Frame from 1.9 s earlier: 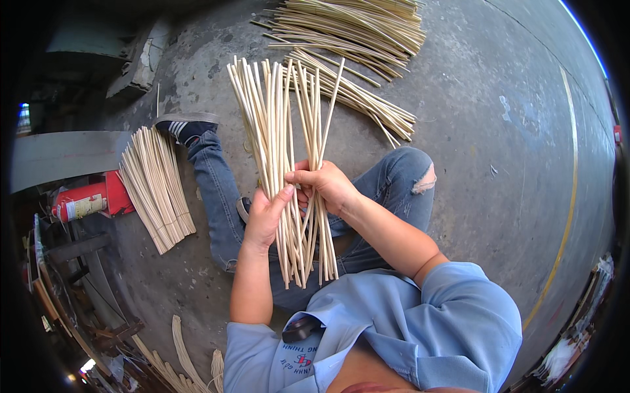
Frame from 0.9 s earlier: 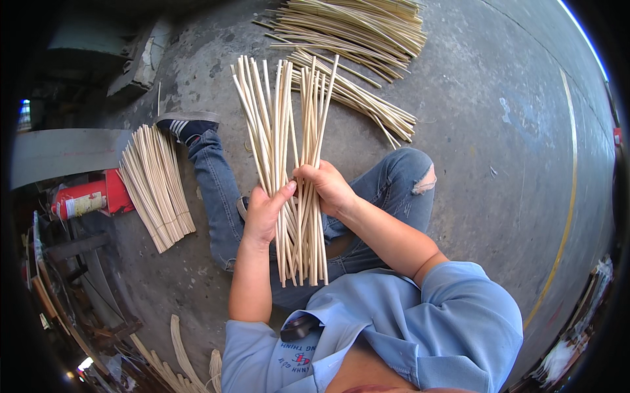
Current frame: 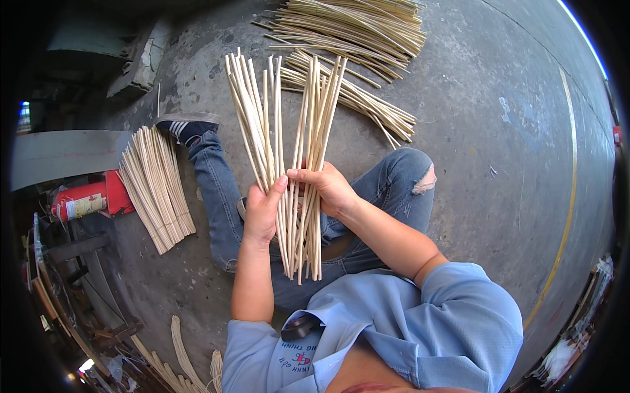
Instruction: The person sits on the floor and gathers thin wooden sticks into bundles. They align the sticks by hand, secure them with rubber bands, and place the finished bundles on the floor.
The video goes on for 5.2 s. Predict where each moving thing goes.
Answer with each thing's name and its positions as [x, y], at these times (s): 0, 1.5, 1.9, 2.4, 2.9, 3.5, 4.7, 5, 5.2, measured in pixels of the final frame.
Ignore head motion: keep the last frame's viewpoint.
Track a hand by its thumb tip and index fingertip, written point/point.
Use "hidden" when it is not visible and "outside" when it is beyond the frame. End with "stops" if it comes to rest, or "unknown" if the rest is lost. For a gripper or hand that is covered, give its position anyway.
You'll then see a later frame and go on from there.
bundle of thin wooden sticks: [290, 169] [299, 172] [303, 175] [302, 172] [311, 175] [309, 172] [321, 170] stops
left hand: [283, 178]/[288, 168] [297, 182]/[297, 173] [290, 176]/[297, 174] [292, 181]/[294, 173] [287, 175]/[291, 168] [299, 179]/[301, 172] [303, 175]/[304, 173] [296, 172]/[300, 174] [294, 172]/[299, 174]
right hand: [292, 170]/[291, 173] [296, 173]/[293, 173] [304, 170]/[301, 172] [297, 171]/[295, 172] [309, 172]/[305, 171] [302, 172]/[298, 167] [311, 166]/[308, 165] stops

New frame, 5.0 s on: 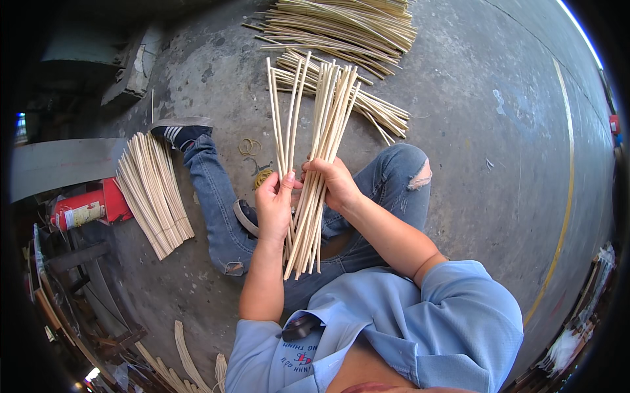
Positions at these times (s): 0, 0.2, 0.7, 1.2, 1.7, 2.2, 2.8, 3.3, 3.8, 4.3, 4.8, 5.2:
bundle of thin wooden sticks: [316, 169] [315, 170] [317, 168] [320, 163] [271, 93] [286, 128] stops
smaller bundle of thin wooden sticks: [358, 99] [358, 99] [358, 99] [358, 99] [358, 99] [358, 99] [321, 82] [230, 112] [173, 213] [198, 179] [278, 153] [289, 145]
left hand: [290, 173]/[294, 175] [288, 173]/[293, 175] [289, 173]/[296, 177] [305, 175]/[305, 176] [243, 184]/[248, 175] [253, 189]/[259, 182] [268, 186]/[273, 180] [277, 172]/[272, 149] [207, 184]/[210, 171] [273, 185]/[276, 175] [303, 198]/[302, 193] [303, 189]/[303, 184]
right hand: [307, 164]/[307, 161] [303, 165]/[303, 160] [304, 165]/[303, 161] [303, 163]/[301, 162] [269, 100]/[272, 85] [278, 122]/[292, 87] [365, 109]/[367, 101] [303, 143]/[300, 130] [288, 235]/[284, 225] [285, 190]/[278, 186] [288, 165]/[294, 162] [297, 154]/[299, 155]

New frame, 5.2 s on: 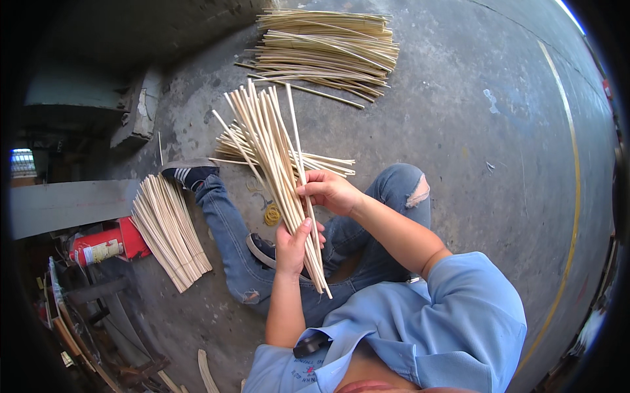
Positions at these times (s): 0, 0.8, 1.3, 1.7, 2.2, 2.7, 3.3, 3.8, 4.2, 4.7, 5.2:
smaller bundle of thin wooden sticks: [282, 187] [278, 197] [282, 189] [283, 192] [292, 189] [294, 191] [295, 191] stops
left hand: [307, 219]/[308, 214] [295, 216]/[296, 214] [302, 220]/[300, 217] [291, 215]/[295, 216] [303, 221]/[307, 220] [294, 218]/[298, 218] [294, 216]/[302, 220] [293, 218]/[294, 216] [297, 221]/[308, 221] [293, 223]/[306, 225] [299, 229]/[304, 229]
right hand: [298, 188]/[300, 188] [294, 184]/[298, 186] [286, 201]/[291, 199] [298, 190]/[299, 192] [292, 198]/[294, 199] [295, 192]/[295, 197] [296, 187]/[299, 193] [301, 179]/[303, 181] [295, 191]/[298, 191] [296, 196]/[297, 197] [287, 208]/[291, 202]

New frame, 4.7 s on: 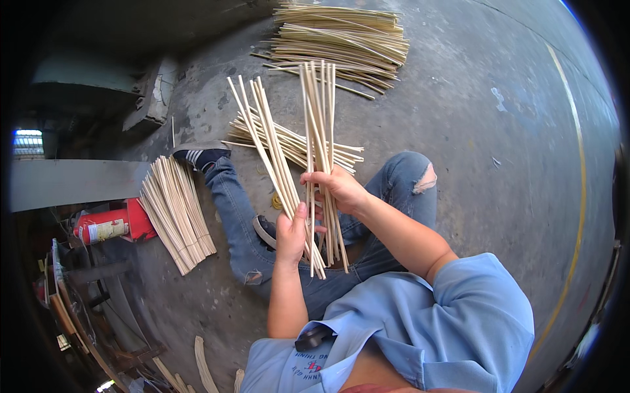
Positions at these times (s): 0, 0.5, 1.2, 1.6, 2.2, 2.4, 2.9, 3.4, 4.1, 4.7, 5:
smaller bundle of thin wooden sticks: [311, 172] [309, 169] [321, 167] [331, 169] [319, 167] [318, 168] [326, 171] [294, 92] [308, 131] hidden hidden
pair of thin wooden sticks: hidden hidden hidden hidden hidden hidden hidden hidden hidden [308, 72] [294, 89]
left hand: [301, 202]/[313, 206] [306, 207]/[312, 209] [311, 200]/[317, 205] [300, 198]/[309, 200] [300, 201]/[312, 209] [301, 201]/[313, 212] [314, 200]/[318, 214] [262, 203]/[266, 203] [229, 217]/[235, 216] [234, 216]/[239, 215] [237, 212]/[241, 211]
right hand: [305, 175]/[306, 177] [296, 185]/[300, 181] [303, 178]/[307, 177] [313, 171]/[313, 173] [300, 181]/[304, 178] [301, 179]/[304, 177] [306, 176]/[304, 172] [275, 110]/[284, 109] [314, 101]/[317, 90] [342, 86]/[344, 79] [333, 95]/[334, 94]

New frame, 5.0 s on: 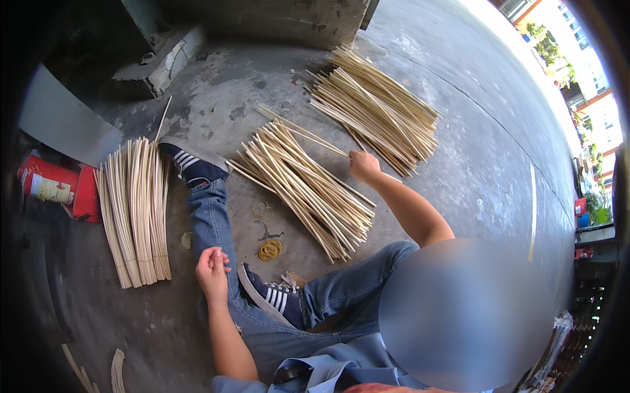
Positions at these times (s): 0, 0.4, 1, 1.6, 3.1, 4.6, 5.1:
bundle of thin wooden sticks: [305, 189] [305, 189] [309, 195] [363, 189] [369, 170] [355, 212] [353, 225]
left hand: [218, 250]/[222, 249] [302, 215]/[292, 212] [315, 188]/[316, 190] [370, 240]/[350, 198] [305, 207]/[329, 181] [299, 224]/[325, 191] [314, 231]/[335, 201]
right hand: [351, 163]/[350, 161] [330, 180]/[342, 174] [302, 214]/[310, 200] [328, 236]/[331, 208] [346, 225]/[342, 202] [343, 231]/[336, 197] [348, 231]/[345, 210]

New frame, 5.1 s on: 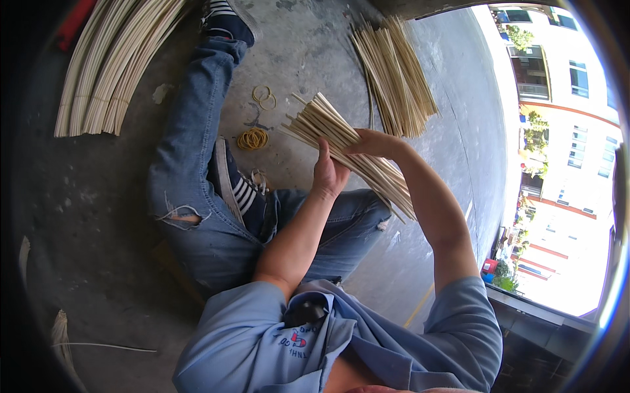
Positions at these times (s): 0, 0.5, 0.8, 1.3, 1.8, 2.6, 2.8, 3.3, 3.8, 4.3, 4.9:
bundle of thin wooden sticks: [349, 152] [341, 152] [354, 155] [345, 158] [341, 161] [371, 142] [391, 166] [375, 146] [378, 118] [406, 102] [389, 106]
left hand: [317, 139]/[341, 125] [315, 134]/[330, 128] [319, 134]/[339, 129] [317, 130]/[334, 126] [314, 134]/[323, 135] [354, 132]/[355, 133] [364, 167]/[356, 137] [362, 187]/[361, 180] [371, 152]/[367, 139] [365, 133]/[369, 101] [347, 124]/[351, 107]
right hand: [342, 155]/[340, 138] [334, 163]/[335, 134] [348, 154]/[343, 139] [337, 169]/[338, 140] [334, 173]/[338, 141] [361, 147]/[361, 128] [378, 167]/[374, 149] [354, 165]/[347, 158] [382, 140]/[370, 117] [352, 110]/[362, 97] [336, 114]/[345, 88]

